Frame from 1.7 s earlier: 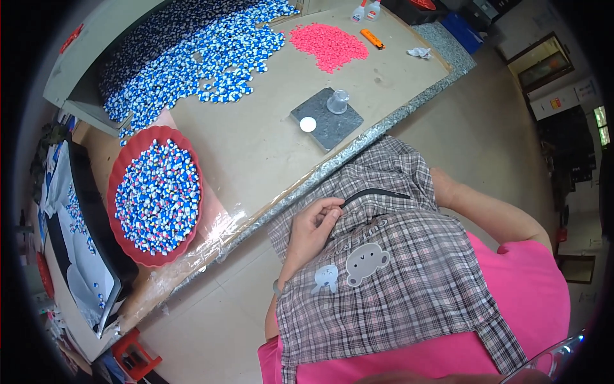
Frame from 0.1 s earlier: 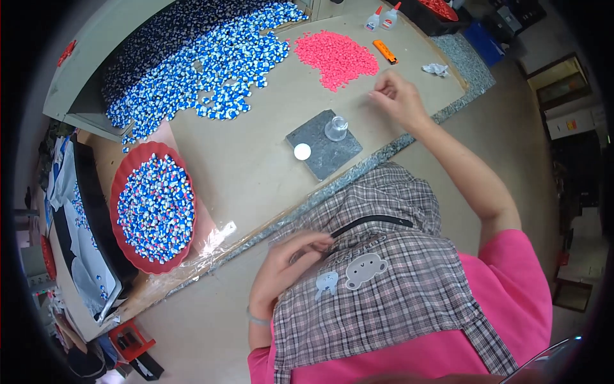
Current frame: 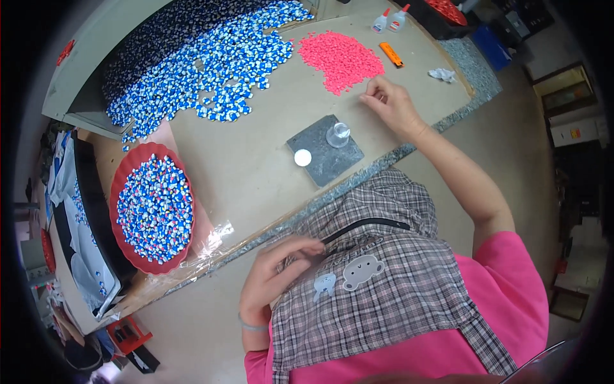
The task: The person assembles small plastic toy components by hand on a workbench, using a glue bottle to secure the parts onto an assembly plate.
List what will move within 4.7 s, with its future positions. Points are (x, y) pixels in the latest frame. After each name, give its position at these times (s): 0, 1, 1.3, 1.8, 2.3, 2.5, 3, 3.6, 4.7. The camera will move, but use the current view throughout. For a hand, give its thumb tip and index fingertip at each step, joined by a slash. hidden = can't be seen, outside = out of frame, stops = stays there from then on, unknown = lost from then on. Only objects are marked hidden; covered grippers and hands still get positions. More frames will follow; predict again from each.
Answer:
blue and white toy piece: hidden hidden hidden (287, 138) (310, 143) (314, 144) (319, 148) (290, 146) (284, 159)
tiny pink plastic part: hidden hidden (353, 108) (355, 114) (357, 120) (356, 124) (338, 137) (315, 154) (312, 151)
left hand: (310, 258)/(317, 240) (248, 119)/(252, 109) (245, 116)/(249, 111) (278, 139)/(279, 130) (306, 149)/(303, 136) (312, 149)/(308, 137) (317, 152)/(314, 141) (287, 151)/(282, 137) (282, 161)/(284, 150)
right hand: (371, 98)/(374, 93) (358, 97)/(356, 93) (354, 107)/(351, 109) (357, 111)/(354, 113) (360, 119)/(352, 119) (360, 122)/(352, 122) (357, 139)/(354, 125) (365, 118)/(364, 115) (316, 148)/(313, 139)

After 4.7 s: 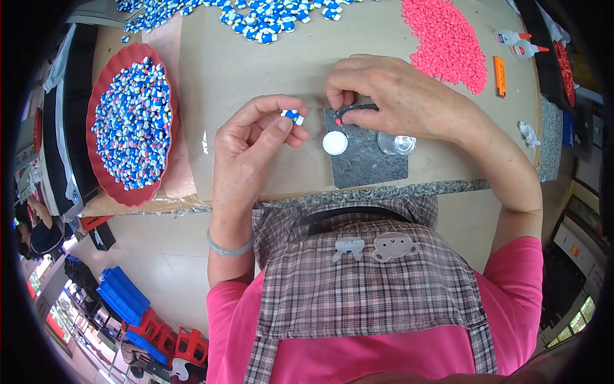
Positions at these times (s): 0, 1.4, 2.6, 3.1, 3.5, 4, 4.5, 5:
blue and white toy piece: (293, 117) (304, 114) (308, 112) (312, 111) (321, 108) (353, 109) (369, 122) (371, 116)
tiny pink plastic part: (338, 121) (350, 117) (359, 110) (358, 111) (361, 107) (378, 106) (392, 117) (393, 114)
left hand: (288, 118)/(298, 102) (301, 116)/(310, 101) (305, 114)/(315, 101) (307, 112)/(318, 98) (320, 113)/(325, 94) (355, 120)/(355, 95) (369, 127)/(372, 110) (370, 121)/(370, 105)
right hand: (352, 115)/(352, 101) (359, 115)/(359, 107) (363, 107)/(363, 101) (364, 105)/(362, 95) (365, 106)/(371, 83) (374, 107)/(389, 87) (385, 114)/(400, 95) (389, 107)/(414, 99)

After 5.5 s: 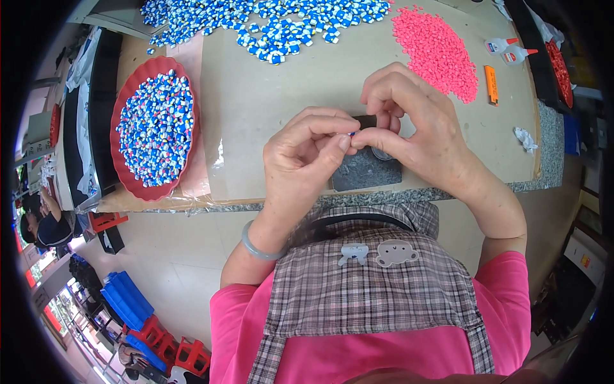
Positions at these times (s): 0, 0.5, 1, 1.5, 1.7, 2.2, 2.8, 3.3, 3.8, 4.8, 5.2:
blue and white toy piece: (350, 135) (349, 136) (352, 130) (346, 131) (342, 136) (224, 123) (160, 129) hidden hidden hidden hidden
tiny pink plastic part: hidden hidden hidden hidden hidden hidden hidden hidden (428, 112) (421, 103) (418, 98)
left hand: (345, 137)/(352, 123) (343, 135)/(347, 118) (336, 127)/(343, 116) (342, 131)/(339, 119) (335, 136)/(331, 125) (211, 123)/(212, 108) (158, 130)/(154, 117) (289, 55)/(299, 39) (326, 44)/(335, 38) (410, 103)/(421, 97) (405, 96)/(411, 88)
right hand: (361, 133)/(381, 111) (367, 149)/(387, 120) (394, 132)/(406, 115) (438, 111)/(429, 104) (477, 104)/(466, 97) (430, 102)/(431, 97) (428, 98)/(429, 95) (433, 102)/(424, 98) (432, 112)/(424, 105) (426, 102)/(432, 89) (424, 97)/(430, 83)

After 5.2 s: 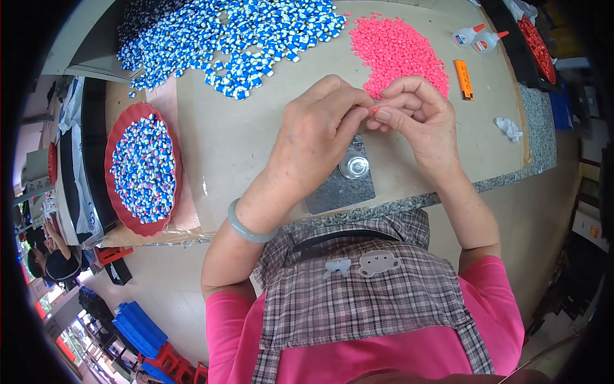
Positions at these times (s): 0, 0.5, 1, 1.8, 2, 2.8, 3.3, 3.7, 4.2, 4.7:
blue and white toy piece: hidden hidden (346, 114) (338, 115) (318, 115) (303, 149) (325, 156) (342, 158) (354, 156) (356, 156)
tiny pink plastic part: (373, 111) (369, 117) (370, 117) (371, 118) (378, 144) (373, 167) (373, 168) (377, 162) (365, 156) (362, 154)
left hand: (360, 112)/(363, 104) (362, 115)/(363, 111) (364, 115)/(363, 112) (360, 119)/(366, 111) (322, 123)/(342, 108) (309, 158)/(314, 136) (321, 162)/(326, 143) (337, 167)/(339, 146) (349, 166)/(350, 147) (352, 162)/(352, 146)
right hand: (379, 109)/(384, 93) (376, 113)/(377, 97) (378, 111)/(376, 93) (377, 117)/(383, 93) (383, 141)/(385, 114) (377, 166)/(385, 135) (376, 165)/(387, 142) (380, 159)/(392, 133) (371, 156)/(389, 125) (366, 154)/(386, 127)

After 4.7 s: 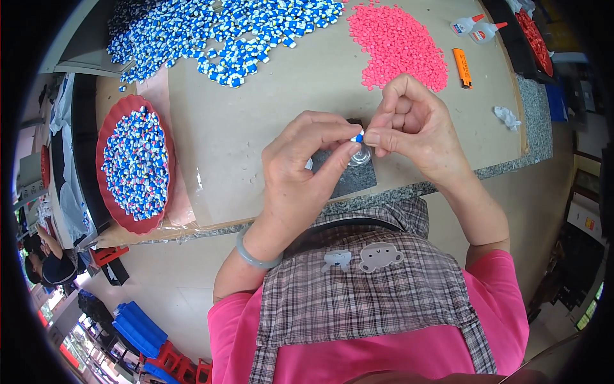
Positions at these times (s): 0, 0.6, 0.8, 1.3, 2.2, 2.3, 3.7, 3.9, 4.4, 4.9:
blue and white toy piece: (357, 138) (291, 117) (248, 116) hidden hidden hidden hidden hidden hidden (298, 152)
tiny pink plastic part: (364, 136) (292, 117) hidden hidden hidden hidden hidden hidden hidden hidden
blue and white toy piece: hidden hidden hidden hidden (264, 90) (263, 90) (277, 109) (280, 121) (298, 135) (334, 141)
tiny pink plastic part: hidden hidden hidden (378, 99) (378, 109) (378, 109) (382, 136) (377, 149) (372, 152) (372, 150)
left hand: (353, 145)/(354, 129) (286, 126)/(293, 103) (235, 118)/(248, 99) (227, 96)/(220, 84) (260, 100)/(258, 83) (260, 100)/(258, 84) (267, 109)/(283, 98) (276, 116)/(290, 108) (286, 126)/(302, 120) (333, 146)/(340, 131)
right hand: (368, 136)/(387, 109) (398, 92)/(398, 87) (384, 91)/(382, 87) (390, 103)/(389, 97) (393, 107)/(391, 102) (392, 107)/(390, 103) (386, 135)/(384, 130) (381, 146)/(386, 132) (376, 148)/(387, 133) (375, 146)/(391, 126)

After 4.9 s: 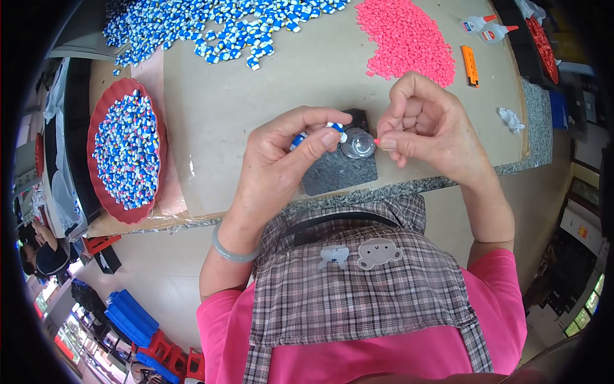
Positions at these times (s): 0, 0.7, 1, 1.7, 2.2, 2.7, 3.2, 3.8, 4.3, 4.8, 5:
blue and white toy piece: (298, 141) (317, 149) hidden hidden hidden hidden (270, 132) hidden hidden (300, 151) (311, 156)
blue and white toy piece: (337, 131) (355, 137) (357, 137) (217, 97) (224, 87) (231, 77) (276, 118) hidden hidden (309, 141) (323, 144)
tiny pink plastic part: (377, 142) (364, 138) hidden hidden hidden hidden hidden hidden hidden hidden hidden
blue and white toy piece: (253, 63) (253, 63) (253, 63) (253, 63) (248, 59) (243, 70) (283, 104) (287, 110) (301, 119) (340, 138) (353, 140)
tiny pink plastic part: hidden hidden hidden hidden (370, 98) hidden hidden (385, 114) (377, 146) (380, 151) (369, 145)
left hand: (336, 136)/(343, 121) (350, 144)/(353, 126) (354, 144)/(358, 125) (236, 86)/(243, 80) (257, 67)/(244, 57) (256, 67)/(246, 59) (266, 99)/(294, 90) (284, 113)/(300, 98) (296, 126)/(312, 108) (337, 147)/(341, 127) (348, 150)/(352, 132)
right hand: (381, 139)/(398, 119) (369, 137)/(387, 118) (370, 136)/(389, 120) (376, 77)/(379, 72) (385, 93)/(383, 87) (384, 101)/(386, 97) (392, 103)/(395, 100) (388, 115)/(392, 112) (380, 147)/(389, 123) (385, 150)/(395, 126) (375, 145)/(390, 121)

